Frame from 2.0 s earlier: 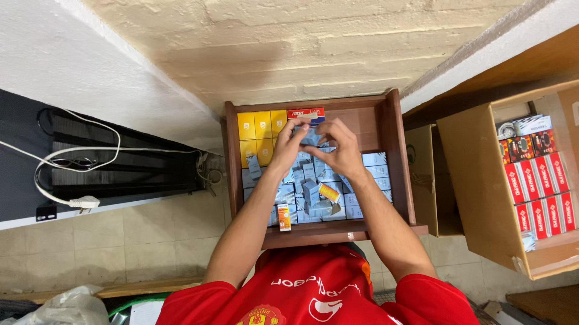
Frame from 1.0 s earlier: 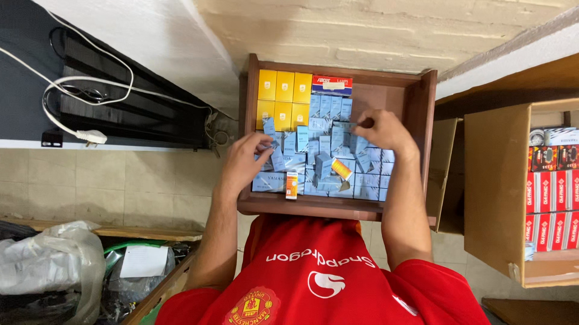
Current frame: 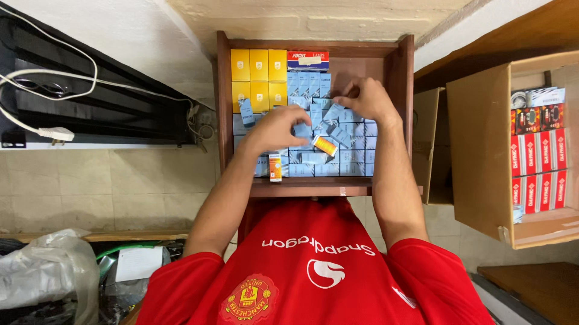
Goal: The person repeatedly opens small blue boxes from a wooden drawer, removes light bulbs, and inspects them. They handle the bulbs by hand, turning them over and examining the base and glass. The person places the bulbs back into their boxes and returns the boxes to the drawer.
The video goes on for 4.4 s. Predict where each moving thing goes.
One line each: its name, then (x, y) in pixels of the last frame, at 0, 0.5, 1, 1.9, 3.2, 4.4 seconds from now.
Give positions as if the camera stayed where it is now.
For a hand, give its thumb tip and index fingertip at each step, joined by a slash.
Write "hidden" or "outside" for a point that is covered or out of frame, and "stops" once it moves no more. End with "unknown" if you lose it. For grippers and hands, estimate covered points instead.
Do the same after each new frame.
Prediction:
small light blue box: (303, 131) (302, 141) (308, 100) (300, 97) (292, 80) (307, 77)
left hand: (305, 142)/(309, 127) (295, 135)/(299, 125) (313, 114)/(319, 91) (306, 92)/(306, 68) (283, 66)/(286, 69) (302, 75)/(291, 72)
right hand: (337, 103)/(343, 97) (319, 169)/(314, 150) (318, 114)/(315, 86) (296, 108)/(298, 96) (305, 95)/(303, 91) (314, 83)/(319, 78)

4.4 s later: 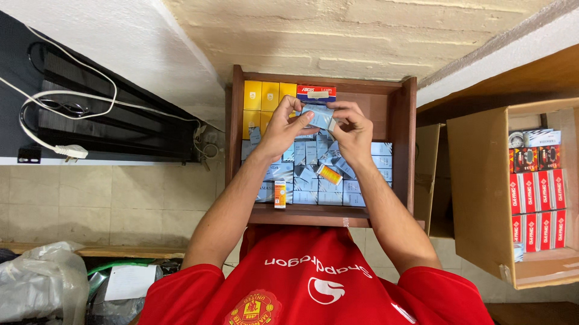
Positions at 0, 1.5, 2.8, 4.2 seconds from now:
small light blue box: (318, 116) hidden (337, 133) (337, 133)
small white light bulb: hidden (328, 124) (329, 121) (317, 118)
left hand: (313, 113)/(302, 109) (323, 132)/(324, 117) (323, 133)/(321, 118) (321, 133)/(312, 120)
right hand: (324, 119)/(328, 116) (323, 135)/(329, 116) (335, 123)/(339, 107) (311, 139)/(324, 107)

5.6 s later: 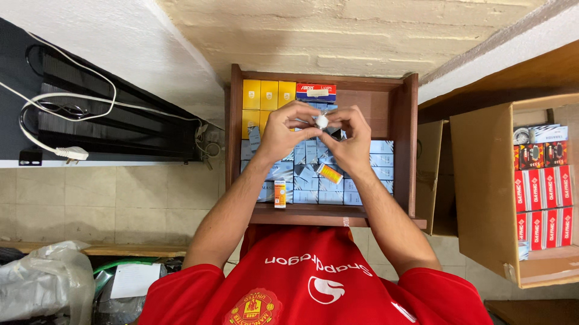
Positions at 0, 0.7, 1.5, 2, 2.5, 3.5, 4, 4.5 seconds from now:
small light blue box: (336, 134) (336, 134) (336, 134) (336, 134) (336, 136) (327, 132) (326, 132) (322, 130)
small white light bulb: (321, 121) (322, 125) (323, 124) (358, 111) (353, 117) (341, 120) (353, 111) (335, 119)
left hand: (323, 132)/(321, 110) (320, 129)/(320, 113) (318, 131)/(317, 115) (328, 143)/(325, 109) (316, 135)/(339, 128) (325, 141)/(329, 117) (327, 133)/(337, 117) (324, 136)/(330, 102)
right hand: (315, 129)/(329, 117) (317, 133)/(325, 117) (322, 134)/(329, 116) (351, 116)/(360, 102) (351, 124)/(358, 108) (337, 126)/(344, 111) (351, 115)/(356, 105) (336, 124)/(342, 108)

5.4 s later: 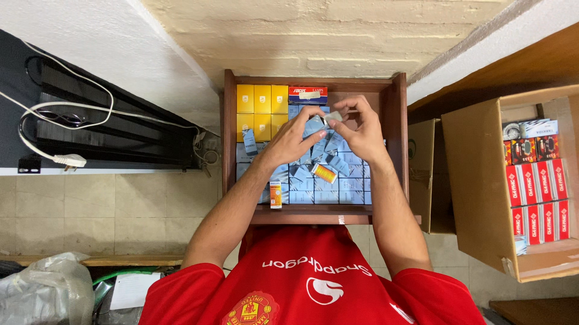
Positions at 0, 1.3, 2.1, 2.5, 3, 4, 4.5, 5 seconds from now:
small light blue box: (314, 126) (316, 129) (314, 130) (319, 119) (340, 98) (332, 99) stops
left hand: (324, 131)/(324, 112) (309, 139)/(319, 109) (312, 141)/(319, 109) (323, 151)/(311, 98) (312, 141)/(317, 125) (314, 125)/(329, 114) (314, 118)/(329, 116) (312, 117)/(323, 111)
right hand: (330, 122)/(336, 105) (323, 128)/(322, 118) (318, 127)/(320, 123) (319, 122)/(323, 102) (339, 97)/(351, 89) (334, 112)/(336, 95) stops

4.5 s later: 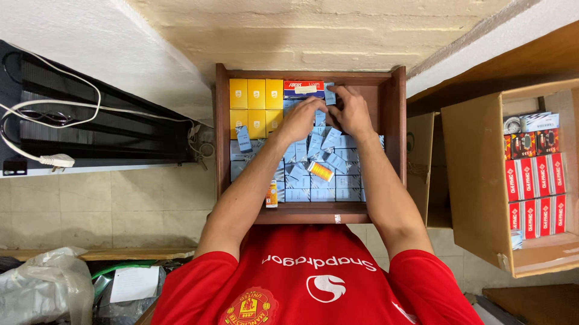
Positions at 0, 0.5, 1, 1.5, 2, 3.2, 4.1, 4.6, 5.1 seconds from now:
small light blue box: (331, 138) (331, 138) (331, 138) (331, 138) (331, 138) (331, 138) (344, 130) (352, 141) (356, 148)
small light blue box: (329, 93) (330, 92) (334, 93) (341, 88) (344, 97) (340, 87) stops
left hand: (311, 114)/(326, 112) (309, 113)/(320, 107) (313, 120)/(321, 109) (320, 123)/(324, 120) (320, 123)/(323, 120) (312, 131)/(325, 125) (353, 146)/(355, 117) (342, 142)/(354, 128) (343, 150)/(359, 134)
right hand: (329, 108)/(328, 88) (329, 108)/(332, 86) (335, 105)/(339, 89) (345, 98)/(354, 85) (346, 104)/(348, 91) (342, 101)/(352, 86) (345, 146)/(350, 116) (354, 147)/(361, 133) (358, 156)/(367, 142)

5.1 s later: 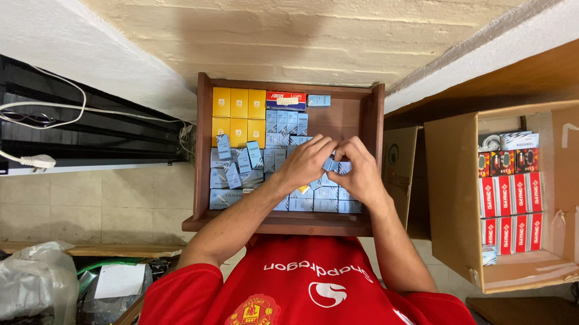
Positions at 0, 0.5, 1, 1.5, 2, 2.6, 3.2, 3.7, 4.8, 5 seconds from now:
small light blue box: hidden (275, 161) (275, 161) (256, 158) (270, 134) (290, 121) (299, 164) (304, 139) (307, 136) (307, 133)
left hand: (320, 163)/(335, 149) (263, 118)/(268, 100) (213, 84)/(213, 79) (178, 84)/(181, 80) (261, 106)/(270, 93) (298, 131)/(300, 118) (288, 181)/(289, 156) (309, 136)/(315, 127) (306, 119)/(312, 126) (306, 119)/(313, 124)
right hand: (330, 171)/(339, 159) (339, 166)/(340, 155) (283, 176)/(280, 148) (252, 179)/(241, 140) (267, 154)/(273, 111) (307, 135)/(315, 129) (306, 167)/(303, 143) (318, 142)/(315, 128) (316, 136)/(319, 133) (317, 136)/(320, 131)

